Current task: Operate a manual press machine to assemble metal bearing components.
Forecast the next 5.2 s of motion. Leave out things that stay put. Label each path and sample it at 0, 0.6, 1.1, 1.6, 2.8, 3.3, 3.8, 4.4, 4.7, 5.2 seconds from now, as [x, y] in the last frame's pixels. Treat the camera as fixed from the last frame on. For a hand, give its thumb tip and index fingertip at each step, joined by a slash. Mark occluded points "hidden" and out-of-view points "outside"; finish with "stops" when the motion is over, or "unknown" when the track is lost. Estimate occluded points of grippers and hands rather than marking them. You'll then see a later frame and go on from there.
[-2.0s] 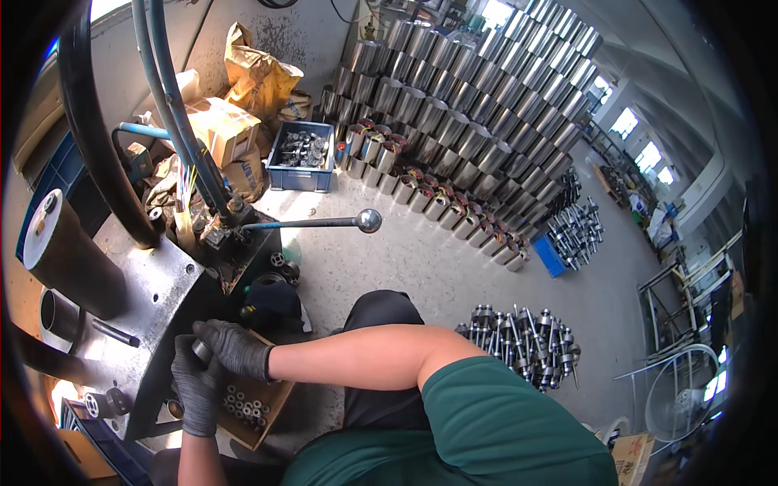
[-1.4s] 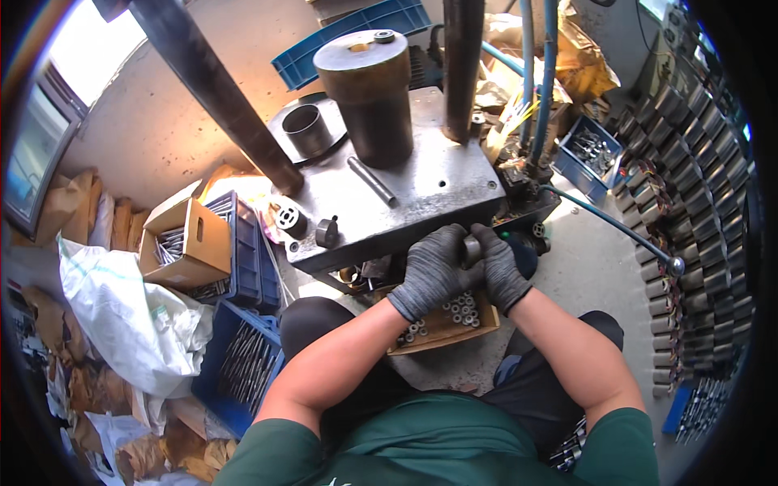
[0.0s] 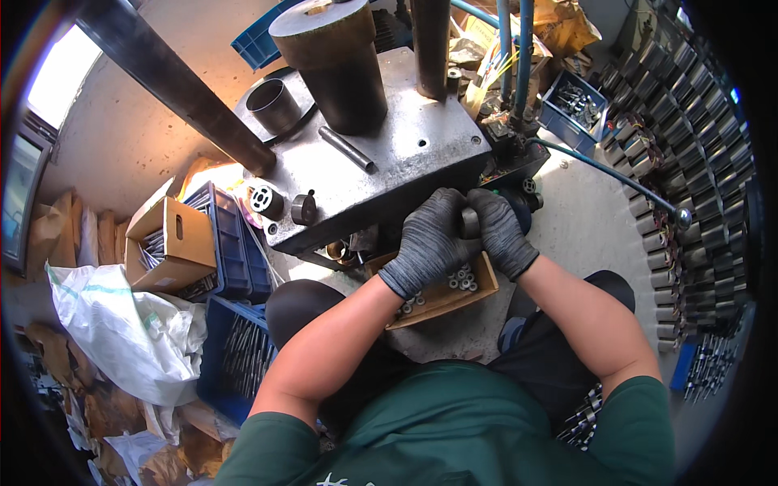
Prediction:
dark metal ring: [469, 222] [439, 198] [362, 192] hidden [357, 189] stops
round slotted metal rotor: hidden [495, 192] [470, 161] [460, 146] [459, 143] stops
dark blue cloth: [519, 211] hidden hidden hidden [500, 230] [526, 229] [505, 239] [528, 232] [536, 201] [531, 198]
left hand: [482, 237]/[462, 203] [455, 216]/[436, 177] [386, 200]/[358, 177] [376, 190]/[364, 173] [454, 252]/[459, 236] [502, 261]/[497, 219] [481, 238]/[480, 229] [441, 149]/[416, 131] [456, 149]/[434, 142] [453, 145]/[435, 140]
right hand: [468, 194]/[458, 203] [506, 160]/[498, 175] [459, 172]/[463, 144] [460, 156]/[457, 122] [500, 214]/[502, 202] [561, 178]/[548, 176] [551, 218]/[562, 181] [517, 184]/[510, 178] [536, 188]/[531, 180] [541, 179]/[533, 177]

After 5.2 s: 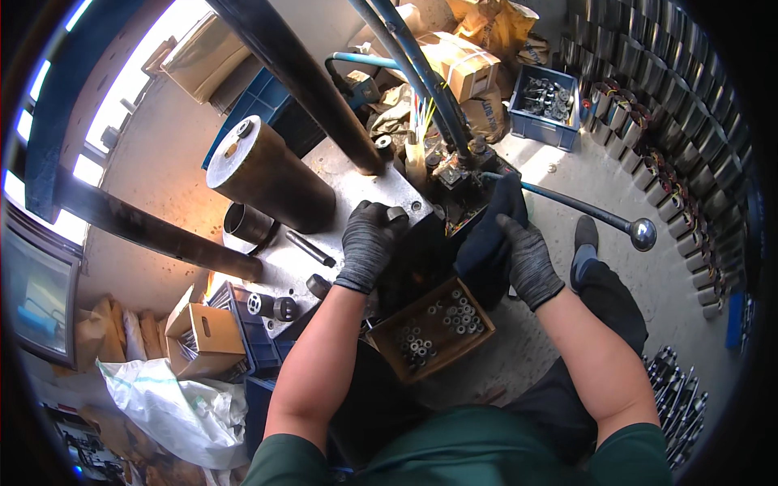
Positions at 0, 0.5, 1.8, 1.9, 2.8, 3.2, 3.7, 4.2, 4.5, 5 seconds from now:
round slotted metal rotor: [396, 217] [399, 214] [319, 184] [365, 212] [454, 236] [474, 260] [473, 256] [469, 257] [467, 258] [462, 259]
dark blue cloth: [490, 243] [502, 243] [500, 246] [501, 246] [474, 257] [493, 255] [492, 240] [491, 249] [494, 262] [503, 269]
left hand: [401, 215]/[387, 214] [405, 220]/[391, 210] [347, 186]/[330, 190] [381, 212]/[365, 209] [475, 253]/[475, 239] [482, 276]/[471, 255] [472, 264]/[464, 242] [472, 267]/[470, 247] [479, 271]/[476, 253] [465, 261]/[468, 248]
right hand: [501, 216]/[498, 213] [510, 220]/[501, 216] [504, 223]/[501, 217] [509, 221]/[503, 216] [471, 258]/[471, 236] [481, 252]/[481, 227] [505, 244]/[487, 222] [495, 244]/[485, 230] [482, 259]/[477, 240] [495, 261]/[485, 244]

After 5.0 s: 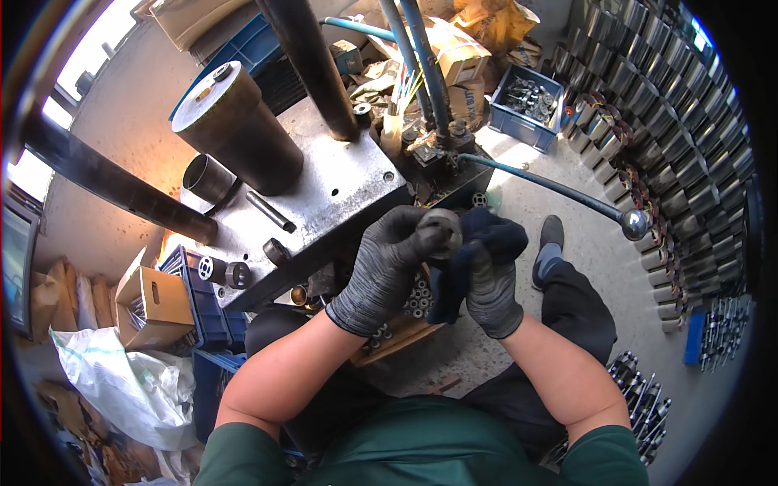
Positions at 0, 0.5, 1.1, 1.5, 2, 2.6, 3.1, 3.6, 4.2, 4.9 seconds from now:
round slotted metal rotor: [439, 231] [443, 233] [474, 283] [446, 268] [451, 261] [441, 258] [450, 247] [429, 222] [490, 309] [339, 172]
dark blue cloth: [477, 249] [479, 239] [497, 218] [494, 233] [494, 237] [474, 240] [477, 254] [482, 249] [480, 228] [444, 231]
left hand: [441, 234]/[443, 223] [442, 237]/[463, 235] [476, 291]/[475, 271] [454, 283]/[452, 252] [450, 273]/[450, 245] [447, 270]/[442, 244] [457, 266]/[448, 238] [414, 208]/[435, 208] [494, 309]/[493, 287] [345, 170]/[329, 164]
right hand: [470, 239]/[459, 222] [452, 252]/[451, 216] [463, 235]/[464, 213] [473, 237]/[474, 218] [457, 241]/[459, 226] [456, 253]/[448, 229] [490, 247]/[460, 215] [443, 256]/[447, 217] [455, 220]/[455, 205] [452, 237]/[459, 216]

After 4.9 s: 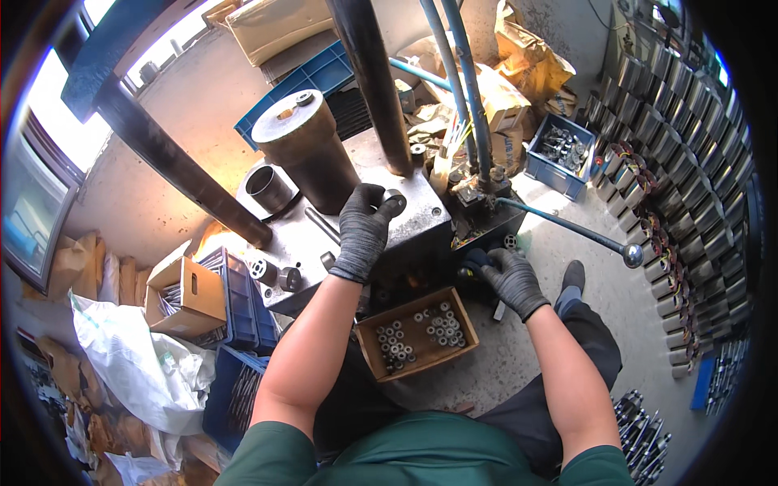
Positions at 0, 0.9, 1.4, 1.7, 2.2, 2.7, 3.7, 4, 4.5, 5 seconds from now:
round slotted metal rotor: [393, 202] [402, 208] [413, 168] [355, 182] [349, 164] [407, 207] [406, 203] [402, 200] [356, 165] [287, 115]
left hand: [398, 201]/[384, 194] [408, 209]/[393, 187] [422, 173]/[407, 152] [364, 185]/[338, 173] [363, 163]/[345, 144] [390, 206]/[384, 181] [406, 202]/[404, 182] [407, 203]/[403, 180] [354, 165]/[341, 142] [285, 121]/[282, 114]
right hand: [484, 270]/[491, 252] [474, 294]/[477, 282] [479, 298]/[480, 284] [465, 312]/[464, 295] [455, 315]/[456, 299] [461, 329]/[462, 313] [460, 330]/[462, 315] [458, 328]/[463, 314] [447, 330]/[449, 317] [448, 329]/[453, 318]

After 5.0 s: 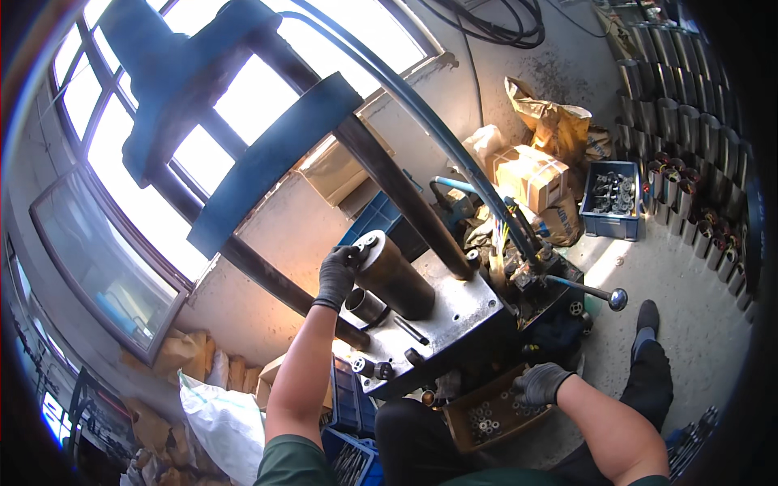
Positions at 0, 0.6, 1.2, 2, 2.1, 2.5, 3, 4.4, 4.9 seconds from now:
long steel shaft: hidden hidden hidden hidden hidden hidden [331, 387] [446, 310] [455, 306]
left hand: [362, 256]/[359, 250] [364, 256]/[356, 250] [320, 441]/[319, 444] outside outside outside [322, 391]/[313, 383] [453, 308]/[448, 298] [455, 309]/[453, 302]
right hand: [516, 398]/[522, 388] [520, 397]/[525, 385] [552, 381]/[545, 374] [601, 360]/[599, 362] [597, 364]/[595, 364] [587, 377]/[582, 373] [574, 385]/[570, 375] [534, 415]/[532, 409] [533, 410]/[531, 405]

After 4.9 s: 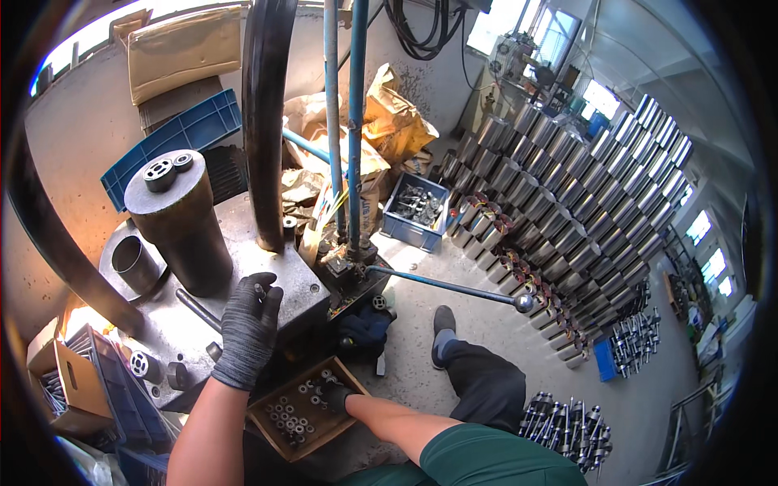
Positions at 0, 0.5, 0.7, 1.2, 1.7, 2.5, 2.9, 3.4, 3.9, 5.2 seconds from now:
long steel shaft: [260, 294] [246, 297] [270, 283] [269, 295] [232, 308] [320, 341] [357, 376] [357, 365] [356, 358] [313, 356]
small steel bearing: hidden hidden hidden hidden hidden [358, 318] [355, 331] [359, 337] [357, 345] [308, 353]
left hand: [261, 298]/[255, 287] [257, 300]/[249, 291] [270, 291]/[262, 284] [271, 308]/[260, 305] [233, 291]/[254, 302] [344, 355]/[344, 343] [369, 403]/[358, 387] [366, 395]/[362, 389] [362, 394]/[359, 385] [337, 363]/[334, 359]
right hand: [314, 405]/[309, 400] [300, 409]/[293, 401] [305, 395]/[297, 389] [317, 414]/[311, 409] [290, 298]/[285, 289] [356, 324]/[346, 313] [363, 328]/[353, 316] [366, 324]/[352, 325] [359, 337]/[345, 339] [208, 324]/[203, 316]

